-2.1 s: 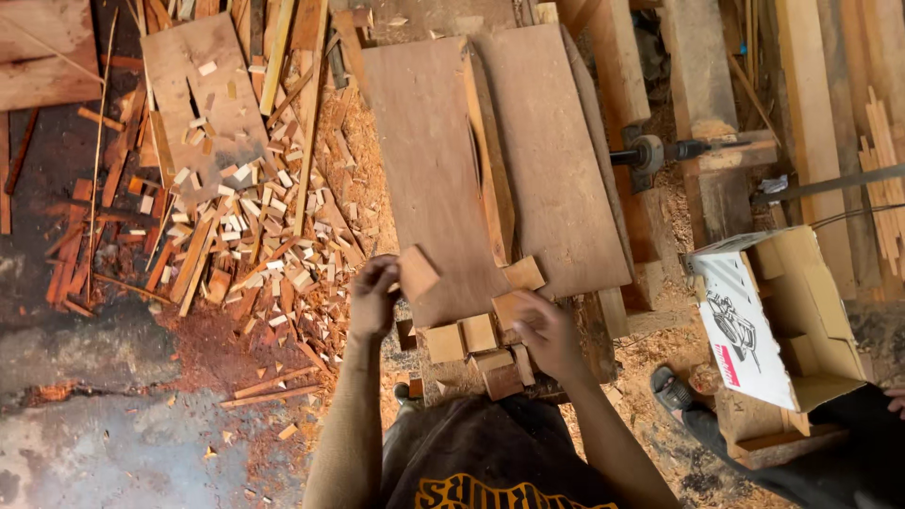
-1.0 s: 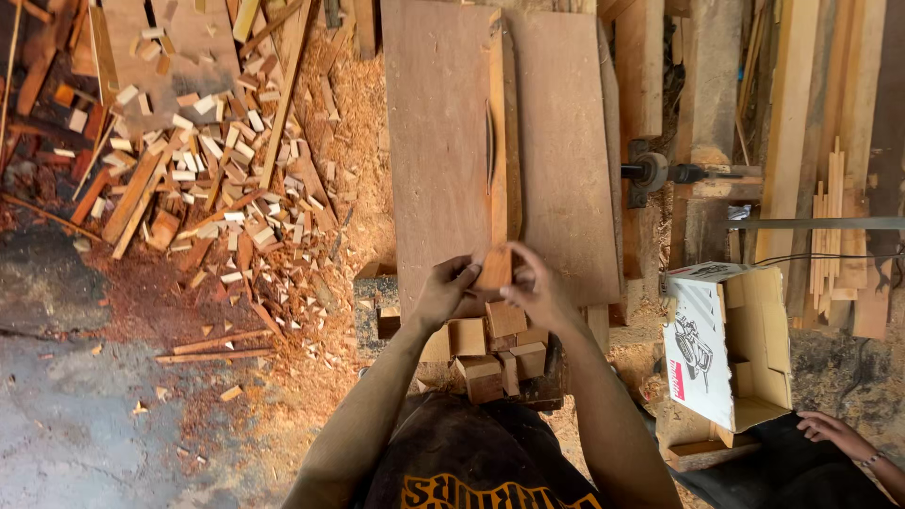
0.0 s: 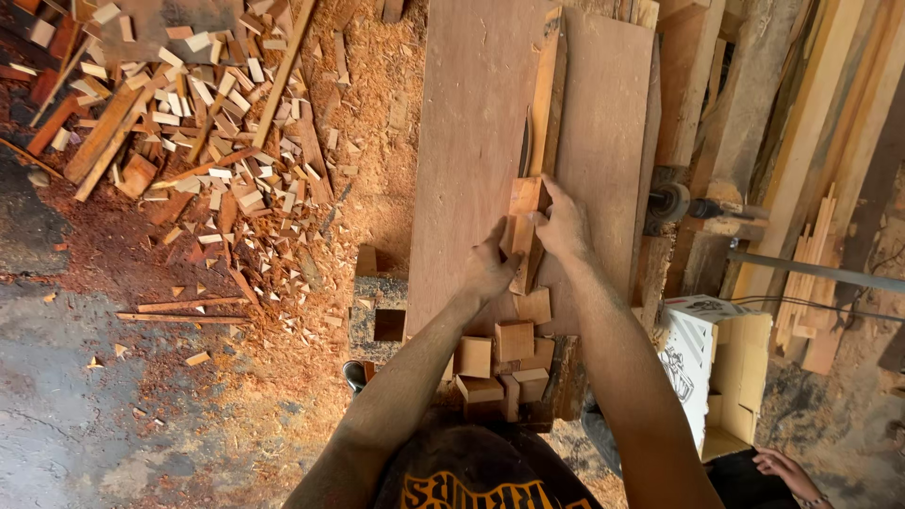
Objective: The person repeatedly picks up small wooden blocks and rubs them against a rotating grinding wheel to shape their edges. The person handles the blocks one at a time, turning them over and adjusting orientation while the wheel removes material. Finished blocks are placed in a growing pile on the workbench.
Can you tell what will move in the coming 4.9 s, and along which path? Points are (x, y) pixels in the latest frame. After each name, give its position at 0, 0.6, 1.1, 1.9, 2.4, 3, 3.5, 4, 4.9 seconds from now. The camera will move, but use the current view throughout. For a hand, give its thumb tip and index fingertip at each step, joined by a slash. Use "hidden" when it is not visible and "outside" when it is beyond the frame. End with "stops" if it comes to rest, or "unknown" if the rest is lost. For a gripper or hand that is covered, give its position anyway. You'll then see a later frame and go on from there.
small reddish wooden block: (525, 198) (524, 203) (507, 286) (514, 290) (519, 265) (526, 217) (526, 171) (510, 252) (524, 267)
left hand: (517, 257)/(497, 219) (473, 283)/(462, 269) (512, 295)/(492, 285) (502, 288)/(506, 266) (505, 297)/(502, 269) (519, 264)/(503, 221) (459, 290)/(443, 264) (478, 274)/(469, 259) (457, 231)/(432, 224)
right hand: (531, 216)/(547, 173) (525, 215)/(541, 173) (509, 315)/(533, 269) (513, 323)/(531, 266) (519, 285)/(533, 238) (535, 235)/(550, 195) (537, 188)/(549, 148) (508, 258)/(526, 217) (528, 279)/(532, 272)

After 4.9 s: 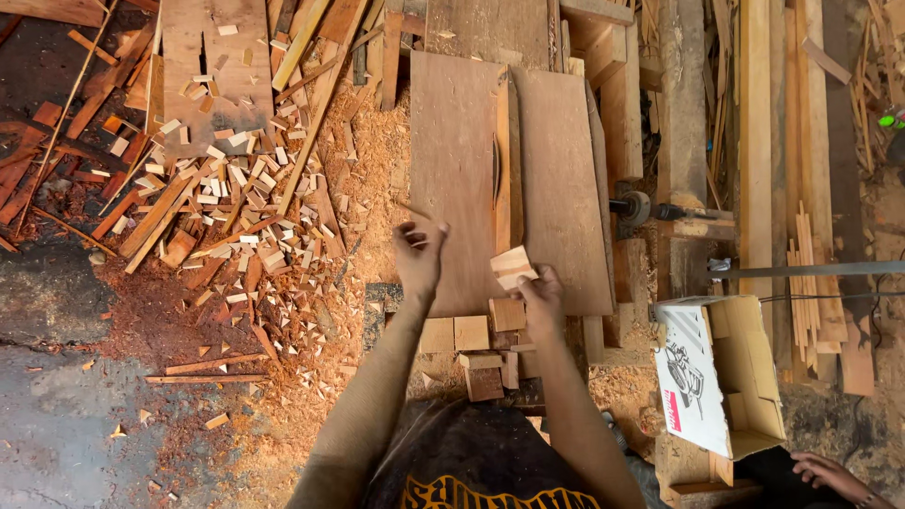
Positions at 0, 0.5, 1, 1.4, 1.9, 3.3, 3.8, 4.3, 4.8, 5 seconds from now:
small reddish wooden block: (513, 267) (488, 295) (495, 264) (493, 228) (486, 236) (502, 287) (501, 243) (503, 230) (521, 339) (519, 353)
left hand: (457, 235)/(436, 233) (478, 287)/(482, 295) (495, 306)/(489, 274) (496, 277)/(482, 251) (451, 319)/(444, 307) (498, 308)/(490, 288) (510, 291)/(497, 254) (480, 371)/(484, 352) (483, 333)/(460, 315) (515, 353)/(498, 340)
right hand: (518, 276)/(520, 271) (502, 315)/(512, 268) (501, 280)/(512, 245) (500, 237)/(510, 205) (494, 240)/(499, 209) (512, 304)/(516, 263) (509, 259)/(518, 225) (505, 241)/(512, 216) (529, 362)/(544, 319) (527, 382)/(534, 334)

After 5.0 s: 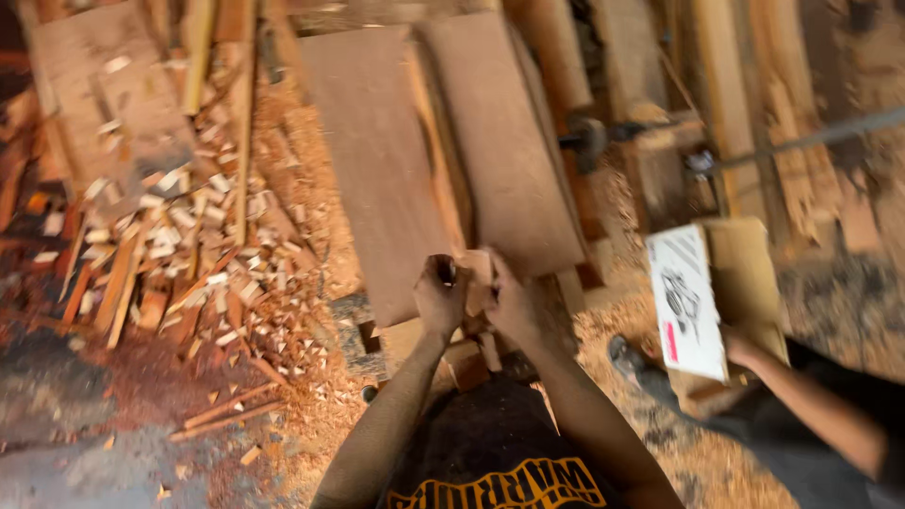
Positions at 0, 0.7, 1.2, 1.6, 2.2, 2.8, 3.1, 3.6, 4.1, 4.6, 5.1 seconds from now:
small pale wooden block: (402, 341) (394, 321) (410, 312) (460, 254) (467, 204) (466, 162) (477, 231) (485, 247) (470, 276) (469, 250) (461, 206)
left hand: (472, 268)/(455, 258) (401, 339)/(385, 297) (411, 346)/(405, 306) (441, 298)/(424, 259) (472, 251)/(447, 215) (421, 267)/(404, 247) (440, 254)/(430, 244) (438, 240)/(439, 243) (461, 263)/(468, 257) (463, 285)/(453, 257) (457, 236)/(437, 207)
right hand: (490, 296)/(489, 249) (679, 266)/(680, 258) (422, 333)/(420, 287) (460, 271)/(467, 226) (468, 213)/(475, 173) (466, 166)/(471, 134) (480, 238)/(486, 203) (475, 274)/(507, 245) (474, 285)/(468, 236) (471, 263)/(466, 224) (462, 208)/(463, 172)

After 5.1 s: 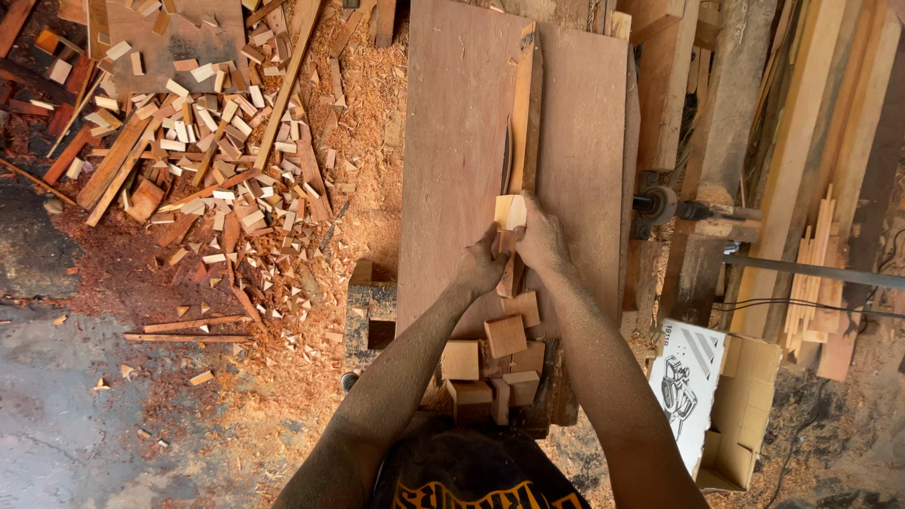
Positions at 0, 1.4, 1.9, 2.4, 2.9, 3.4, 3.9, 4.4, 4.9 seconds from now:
small pale wooden block: (511, 212) (537, 282) (521, 285) (525, 263) (529, 212) (532, 202) (517, 337) (519, 306) (530, 254)
left hand: (504, 253)/(489, 217) (457, 240)/(439, 231) (504, 277)/(506, 262) (531, 314)/(522, 278) (525, 301)/(513, 261) (480, 318)/(470, 297) (506, 326)/(517, 323) (507, 329)/(504, 318) (541, 307)/(522, 266)
right hand: (518, 229)/(527, 189) (525, 306)/(561, 279) (534, 308)/(544, 259) (533, 280)/(547, 240) (536, 226)/(549, 184) (531, 219)/(546, 177) (542, 351)/(553, 322) (525, 322)/(532, 283) (536, 273)/(550, 231)

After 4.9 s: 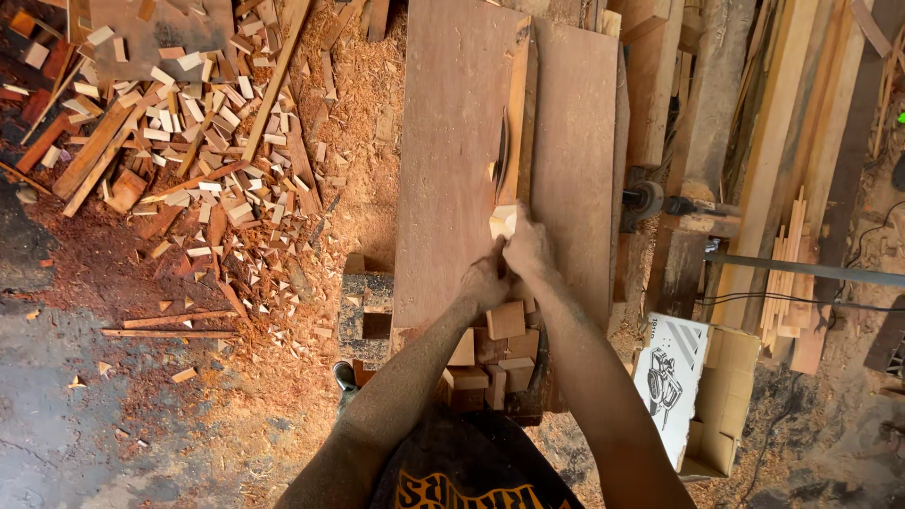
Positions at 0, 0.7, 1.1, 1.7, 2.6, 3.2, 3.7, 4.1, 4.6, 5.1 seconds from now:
small pale wooden block: (503, 222) (505, 170) (498, 142) (499, 285) (429, 286) (471, 300) (474, 235) (473, 215) (486, 244) (493, 186)
left hand: (515, 273)/(496, 234) (478, 283)/(470, 262) (427, 277)/(423, 263) (483, 298)/(488, 289) (413, 293)/(412, 283) (446, 306)/(451, 299) (457, 272)/(453, 249) (466, 276)/(456, 244) (453, 297)/(451, 268) (427, 276)/(425, 255)
right hand: (509, 240)/(522, 199) (504, 187)/(523, 144) (495, 155)/(505, 111) (508, 310)/(524, 264) (548, 354)/(553, 333) (476, 338)/(506, 282) (472, 253)/(480, 212) (481, 234)/(491, 189) (488, 264)/(505, 217) (500, 210)/(513, 160)

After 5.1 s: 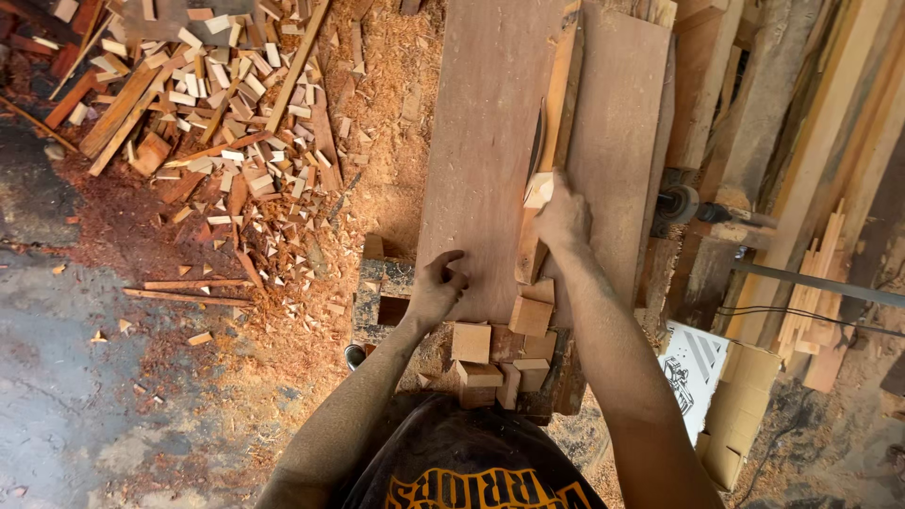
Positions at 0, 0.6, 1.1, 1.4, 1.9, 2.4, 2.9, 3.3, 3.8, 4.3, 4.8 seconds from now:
small pale wooden block: (539, 191) (530, 241) (569, 368) (598, 364) (818, 179) hidden hidden hidden hidden hidden hidden
square brown wooden block: (508, 386) (508, 386) (508, 386) (508, 386) (508, 386) (508, 386) (521, 328) (510, 300) (527, 261) (541, 213) (552, 142)
left hand: (464, 277)/(463, 255) (459, 280)/(461, 259) (549, 381)/(559, 360) (578, 388)/(585, 371) (471, 365)/(459, 344) (472, 337)/(471, 284) (487, 336)/(484, 322) (492, 306)/(497, 301) (517, 299)/(512, 268) (526, 276)/(511, 245) (480, 279)/(471, 259)
right hand: (543, 215)/(561, 167) (540, 264)/(555, 224) (572, 371)/(608, 358) (607, 375)/(615, 350) (796, 311)/(772, 257) (534, 345)/(556, 315) (530, 354)/(546, 310) (522, 327)/(539, 285) (530, 278)/(550, 240) (546, 230)/(566, 192) (557, 155)/(575, 116)

